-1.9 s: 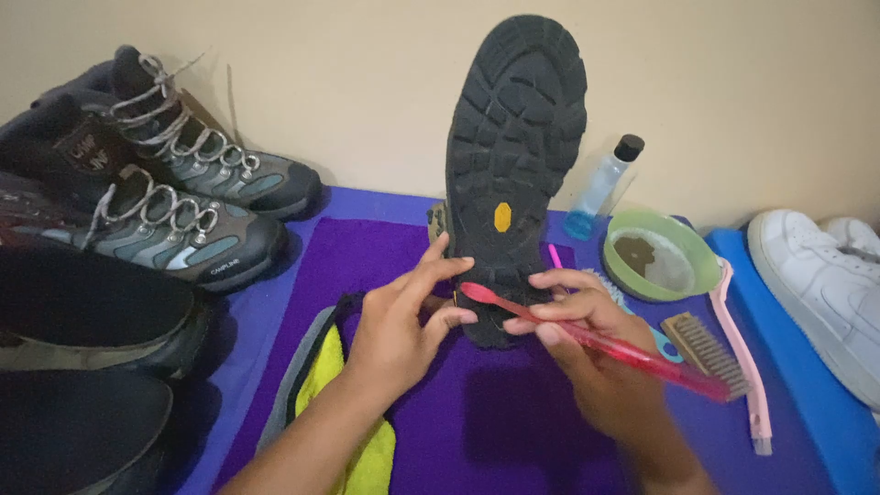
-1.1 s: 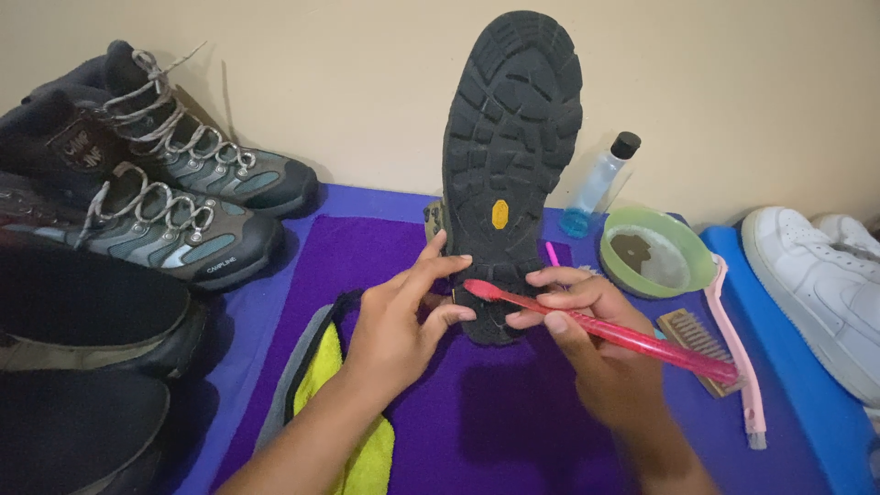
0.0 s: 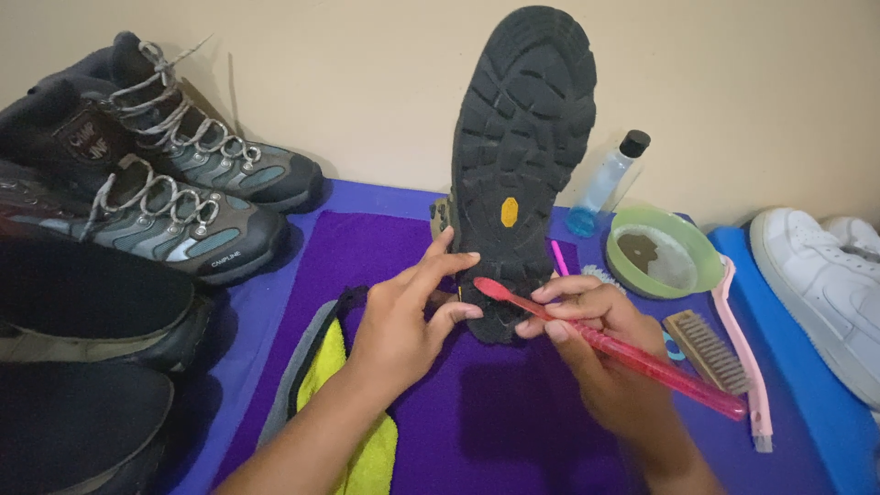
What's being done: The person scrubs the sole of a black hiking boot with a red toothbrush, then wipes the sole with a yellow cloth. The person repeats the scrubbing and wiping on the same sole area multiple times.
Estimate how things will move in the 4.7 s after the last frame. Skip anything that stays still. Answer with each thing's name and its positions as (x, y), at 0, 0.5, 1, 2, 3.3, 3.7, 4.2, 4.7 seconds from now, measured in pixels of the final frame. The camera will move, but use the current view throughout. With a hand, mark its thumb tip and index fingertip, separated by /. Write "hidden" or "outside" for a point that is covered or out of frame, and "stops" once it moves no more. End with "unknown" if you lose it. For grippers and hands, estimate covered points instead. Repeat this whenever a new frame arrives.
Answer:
red toothbrush: (608, 345) (623, 349) (614, 346) (591, 342) (589, 369) (584, 374) (578, 382) (578, 387)
right hand: (553, 321)/(556, 318) (562, 316)/(561, 335) (561, 321)/(561, 327) (539, 319)/(523, 321) (534, 334)/(532, 325) (527, 333)/(529, 326) (528, 334)/(525, 337) (532, 336)/(533, 343)

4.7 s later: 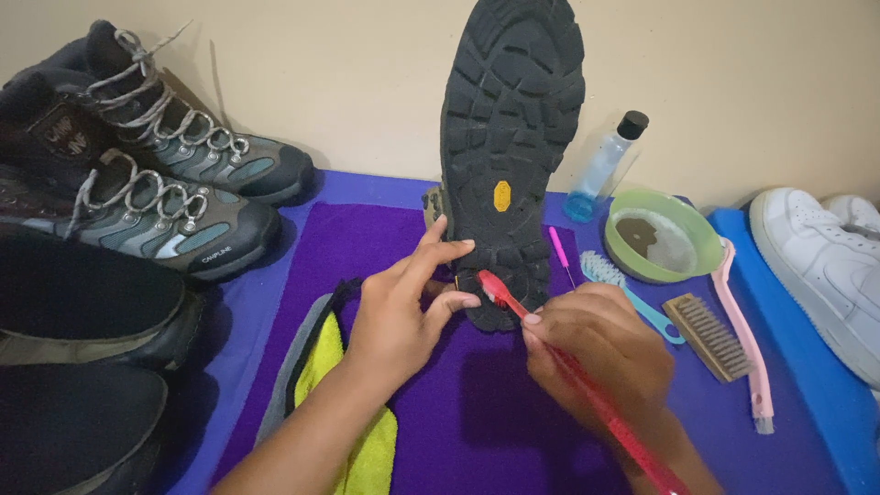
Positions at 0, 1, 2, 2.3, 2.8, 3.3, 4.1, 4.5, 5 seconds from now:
red toothbrush: (577, 378) (580, 380) (566, 376) (561, 372) (574, 379) (608, 375) (610, 370) (593, 361) (601, 371)
right hand: (530, 327)/(531, 335) (525, 331)/(525, 336) (510, 334)/(512, 326) (508, 337)/(510, 321) (514, 331)/(518, 332) (547, 326)/(549, 319) (541, 318)/(543, 330) (540, 322)/(544, 307) (546, 323)/(547, 314)

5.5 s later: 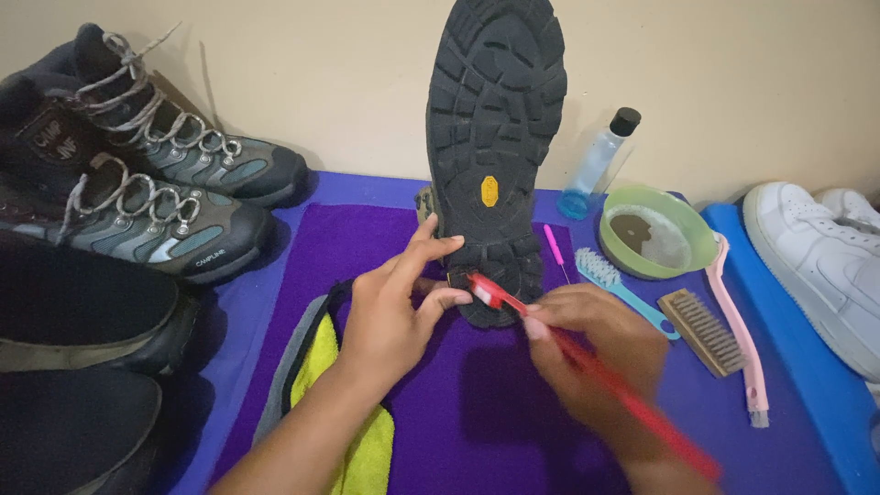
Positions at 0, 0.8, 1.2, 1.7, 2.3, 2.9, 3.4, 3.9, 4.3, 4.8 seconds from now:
black-soled hiking boot: (492, 161) (493, 159) (482, 161) (487, 161) (475, 163) (474, 165) (472, 166) (462, 171) (469, 166) (475, 166)
red toothbrush: (588, 367) (567, 299) (560, 300) (556, 302) (550, 304) (541, 311) (538, 312) (530, 316) (534, 312) (540, 311)
yellow cloth: (327, 396) (327, 396) (327, 396) (332, 418) (388, 434) (437, 411) (431, 411) (435, 410) (427, 404) (373, 446)
left hand: (467, 292)/(457, 247) (466, 298)/(462, 247) (381, 318)/(333, 293) (342, 314)/(305, 271) (455, 343)/(448, 335) (482, 271)/(440, 258) (459, 283)/(444, 260) (447, 293)/(437, 265) (444, 290)/(430, 309) (310, 393)/(319, 356)
right hand: (530, 319)/(529, 321) (523, 288)/(554, 255) (517, 291)/(545, 256) (518, 293)/(543, 257) (515, 294)/(538, 259) (514, 294)/(533, 258) (517, 292)/(533, 259) (508, 298)/(529, 264) (511, 292)/(529, 257) (516, 292)/(535, 261)

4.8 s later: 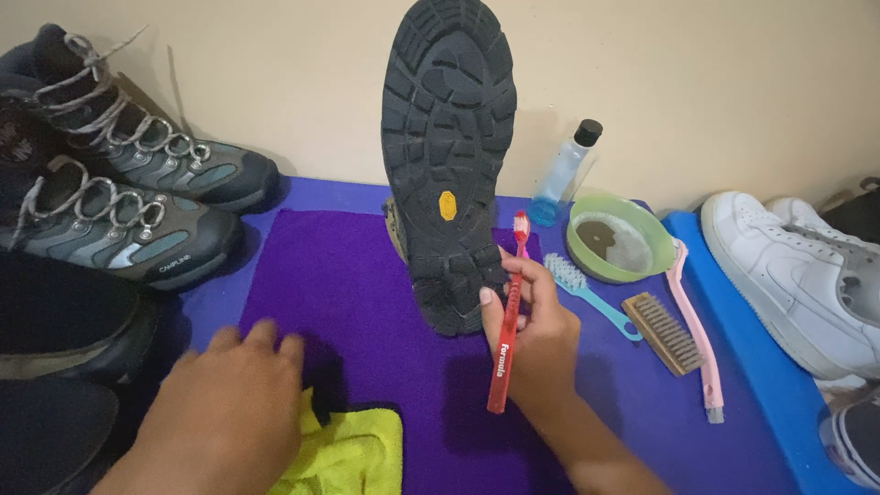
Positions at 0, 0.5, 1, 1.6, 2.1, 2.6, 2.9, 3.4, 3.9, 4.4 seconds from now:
black-soled hiking boot: (447, 172) (469, 169) (446, 191) (405, 198) (365, 189) (346, 194) (349, 194) stops
red toothbrush: (510, 313) (522, 307) (542, 302) (525, 313) (589, 297) (602, 333) (530, 360) (492, 373) (490, 360) (498, 346)
left hand: (280, 399)/(291, 361) (457, 226)/(438, 169) (439, 282)/(385, 206) (416, 278)/(395, 211) (401, 268)/(371, 193) (389, 245)/(340, 200) (392, 247)/(340, 199) (397, 247)/(352, 200) (401, 247)/(355, 200) (404, 247)/(356, 200)
right hand: (487, 295)/(504, 265) (505, 291)/(521, 261) (520, 287)/(515, 261) (510, 294)/(507, 259) (563, 269)/(571, 239) (589, 318)/(607, 255) (507, 341)/(510, 298) (474, 338)/(470, 325) (474, 319)/(469, 297) (473, 319)/(470, 280)

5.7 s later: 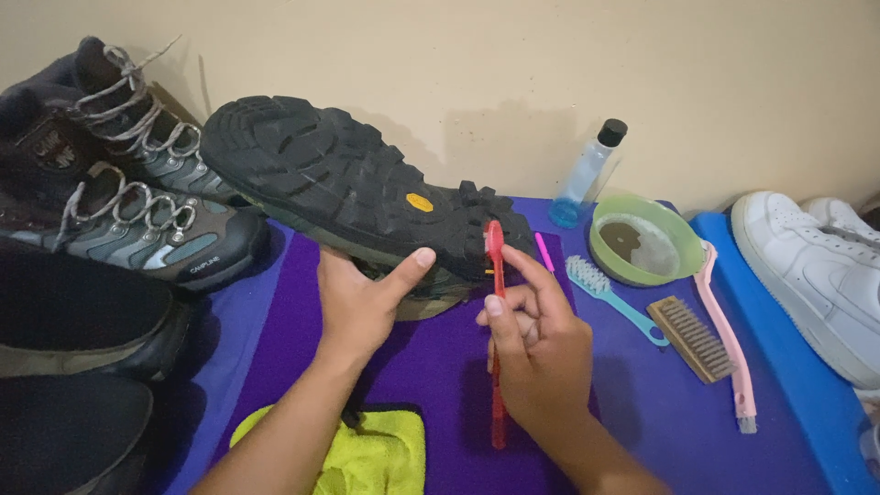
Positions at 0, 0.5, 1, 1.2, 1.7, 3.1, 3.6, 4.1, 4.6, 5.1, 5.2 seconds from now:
red toothbrush: (498, 334) (493, 363) (497, 377) (488, 349) (501, 378) (497, 345) (500, 349) (503, 378) (513, 346) (501, 338) (490, 337)
right hand: (494, 300)/(505, 250) (493, 329)/(507, 283) (497, 327)/(506, 294) (487, 309)/(496, 270) (494, 324)/(496, 300) (493, 304)/(508, 272) (500, 306)/(508, 275) (500, 324)/(503, 295) (519, 311)/(545, 275) (503, 303)/(528, 268) (491, 299)/(507, 266)

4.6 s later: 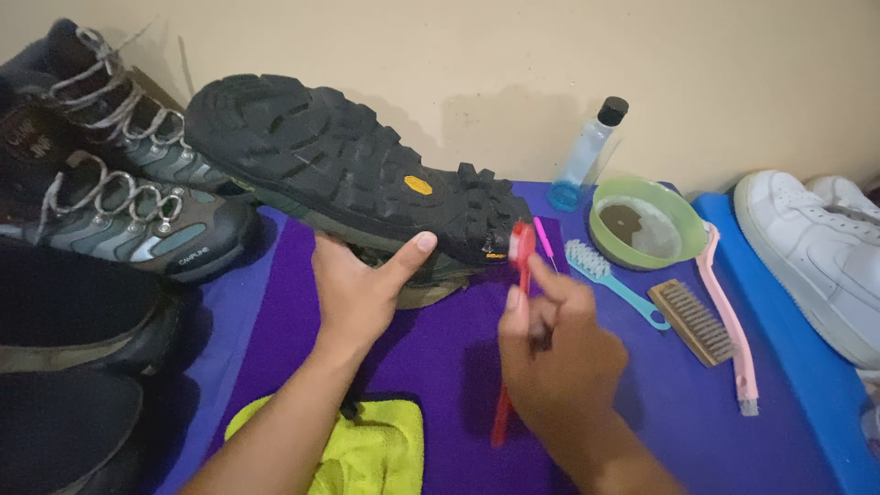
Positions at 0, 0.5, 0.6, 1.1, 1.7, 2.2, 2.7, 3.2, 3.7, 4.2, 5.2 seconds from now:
red toothbrush: (512, 334) (498, 326) (487, 325) (491, 366) (492, 320) (492, 321) (494, 359) (496, 373) (507, 334) (491, 329) (504, 370)
right hand: (517, 298)/(543, 261) (501, 291)/(526, 254) (488, 286)/(505, 252) (480, 325)/(493, 292) (487, 281)/(506, 249) (485, 279)/(499, 243) (483, 315)/(491, 280) (490, 325)/(500, 290) (510, 290)/(524, 254) (488, 284)/(501, 252) (497, 316)/(502, 290)

